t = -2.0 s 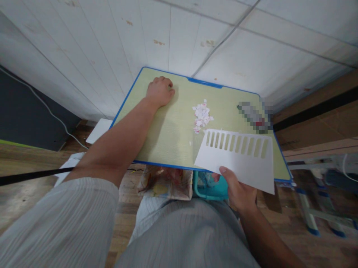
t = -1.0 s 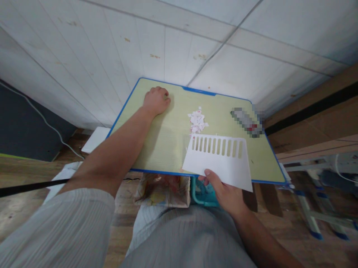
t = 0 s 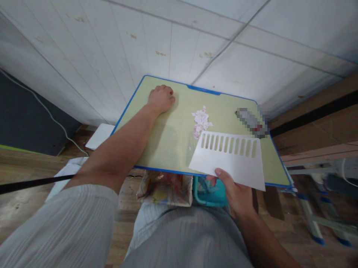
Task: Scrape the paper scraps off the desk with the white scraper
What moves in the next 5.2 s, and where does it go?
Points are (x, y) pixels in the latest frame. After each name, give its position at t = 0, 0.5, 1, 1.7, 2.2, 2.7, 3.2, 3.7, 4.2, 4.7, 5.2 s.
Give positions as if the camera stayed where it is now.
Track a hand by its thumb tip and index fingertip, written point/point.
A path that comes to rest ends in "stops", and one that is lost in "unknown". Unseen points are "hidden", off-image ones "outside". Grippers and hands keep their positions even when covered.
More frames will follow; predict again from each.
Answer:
white slotted scraper: (229, 159) (226, 143) (224, 157) (239, 157) (254, 157) (252, 156) (254, 139) (251, 146) (251, 153) (253, 146) (245, 141)
small white paper sliver: (190, 148) (190, 148) (187, 168) (201, 167) (218, 172) hidden hidden hidden hidden hidden hidden
left hand: (172, 98)/(173, 94) (172, 98)/(172, 96) (171, 99)/(172, 95) (171, 98)/(172, 95) (171, 97)/(171, 95) (172, 96)/(170, 93) (167, 100)/(165, 96) (166, 97)/(164, 93) (167, 98)/(165, 93) (174, 96)/(168, 92) (175, 96)/(168, 91)
right hand: (215, 167)/(213, 180) (211, 151)/(211, 168) (211, 166)/(212, 181) (222, 165)/(227, 181) (242, 166)/(244, 179) (243, 165)/(244, 177) (238, 146)/(235, 152) (236, 152)/(237, 165) (240, 162)/(242, 175) (237, 154)/(237, 167) (230, 149)/(230, 161)

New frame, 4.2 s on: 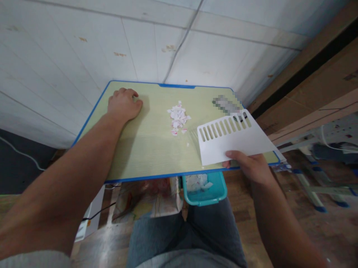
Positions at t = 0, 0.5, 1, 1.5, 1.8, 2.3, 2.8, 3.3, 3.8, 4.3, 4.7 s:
white slotted scraper: (233, 139) (232, 131) (223, 128) (229, 134) (233, 139) (233, 140) (236, 114) (231, 128) (233, 138) (233, 140) (228, 137)
small white paper scrap: (188, 144) (188, 144) (188, 144) (195, 159) (203, 169) hidden hidden hidden hidden hidden hidden
thin white paper strip: hidden hidden hidden hidden hidden hidden (201, 127) (200, 151) (204, 168) (194, 164) (194, 164)
left hand: (139, 101)/(136, 97) (146, 98)/(140, 96) (147, 98)/(140, 95) (147, 104)/(140, 94) (141, 100)/(138, 96) (141, 100)/(138, 96) (143, 102)/(140, 95) (143, 101)/(140, 96) stops
right hand: (224, 150)/(229, 165) (219, 143)/(223, 157) (210, 139)/(214, 153) (217, 147)/(224, 160) (223, 152)/(229, 165) (226, 151)/(230, 162) (220, 125)/(224, 125) (222, 140)/(226, 151) (224, 151)/(229, 162) (225, 152)/(231, 165) (217, 151)/(221, 163)

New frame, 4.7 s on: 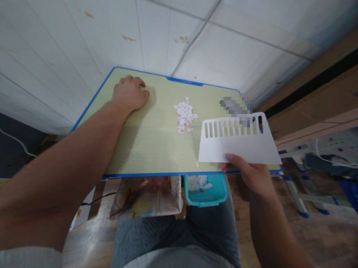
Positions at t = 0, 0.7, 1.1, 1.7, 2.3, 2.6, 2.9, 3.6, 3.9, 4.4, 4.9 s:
white slotted scraper: (237, 140) (233, 145) (235, 142) (220, 122) (202, 139) (204, 138) (202, 141) (230, 97) (208, 106) (215, 105) (219, 106)
thin white paper strip: (197, 164) (204, 173) hidden hidden hidden hidden hidden hidden hidden hidden hidden
white paper scrap with red mark: (181, 130) (181, 130) (181, 130) (181, 130) (181, 130) (181, 130) (181, 130) (181, 130) (181, 130) (181, 130) (188, 142)
left hand: (146, 92)/(144, 87) (146, 91)/(144, 87) (145, 90)/(143, 87) (150, 91)/(147, 87) (150, 91)/(146, 85) (148, 91)/(145, 86) (158, 88)/(148, 85) (155, 90)/(156, 84) (156, 91)/(157, 84) (158, 92)/(156, 86) (155, 91)/(155, 87)
right hand: (224, 153)/(226, 165) (223, 155)/(227, 169) (225, 153)/(228, 165) (207, 133)/(206, 142) (189, 157)/(193, 170) (191, 155)/(195, 171) (189, 159)/(194, 172) (211, 116)/(215, 127) (198, 122)/(204, 134) (200, 122)/(208, 134) (206, 127)/(212, 134)

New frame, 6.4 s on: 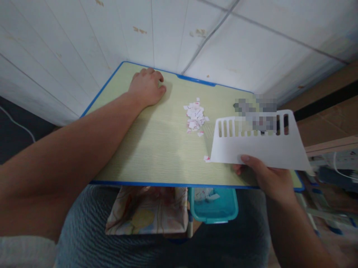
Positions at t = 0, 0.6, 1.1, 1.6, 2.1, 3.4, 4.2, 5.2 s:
white slotted scraper: (257, 141) (275, 147) (268, 149) (266, 150) hidden (264, 153) (239, 104) (222, 102)
white paper scrap with red mark: (208, 159) (217, 153) (216, 163) (218, 178) hidden hidden hidden hidden
left hand: (163, 87)/(164, 83) (163, 87)/(163, 82) (162, 87)/(163, 82) (162, 86)/(163, 83) (162, 87)/(160, 82) (161, 85)/(157, 82) (155, 96)/(146, 88) (161, 88)/(160, 83)
right hand: (241, 152)/(243, 167) (250, 157)/(250, 167) (248, 159)/(249, 171) (248, 164)/(249, 176) unknown

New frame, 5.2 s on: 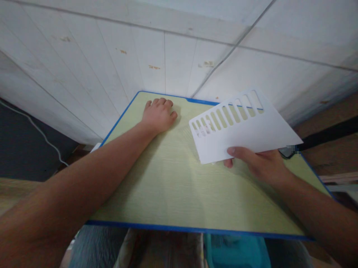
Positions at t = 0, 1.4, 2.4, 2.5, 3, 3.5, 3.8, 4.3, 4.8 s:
white slotted scraper: (239, 130) (221, 163) (257, 120) (256, 121) (246, 132) (251, 128) (245, 131) (245, 132) (271, 147)
pink-marked paper scrap: hidden hidden (202, 158) (202, 158) (200, 163) (194, 172) stops
left hand: (173, 112)/(172, 106) (175, 110)/(174, 105) (175, 111)/(173, 105) (176, 111)/(174, 104) (179, 111)/(174, 103) (182, 110)/(175, 102) (183, 111)/(175, 101) (178, 111)/(173, 104) (173, 110)/(171, 105)
right hand: (223, 148)/(232, 165) (212, 194)/(224, 216) (236, 142)/(243, 155) (235, 144)/(242, 158) (226, 154)/(237, 169) (228, 153)/(241, 167) (222, 155)/(234, 170) (225, 156)/(240, 170) (249, 158)/(250, 169)

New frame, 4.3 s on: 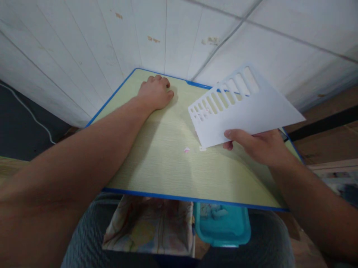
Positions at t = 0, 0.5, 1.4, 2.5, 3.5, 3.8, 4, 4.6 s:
white slotted scraper: (241, 110) (264, 126) (239, 141) (252, 135) (233, 149) (231, 152) (229, 152) (228, 155)
left hand: (176, 93)/(171, 86) (171, 92)/(169, 88) (154, 106)/(149, 100) stops
right hand: (219, 135)/(232, 149) (241, 137)/(241, 148) (238, 154)/(237, 154) (234, 146)/(236, 147) (219, 166)/(217, 166) (218, 168)/(217, 170) (217, 170)/(216, 174) (216, 174)/(215, 179)

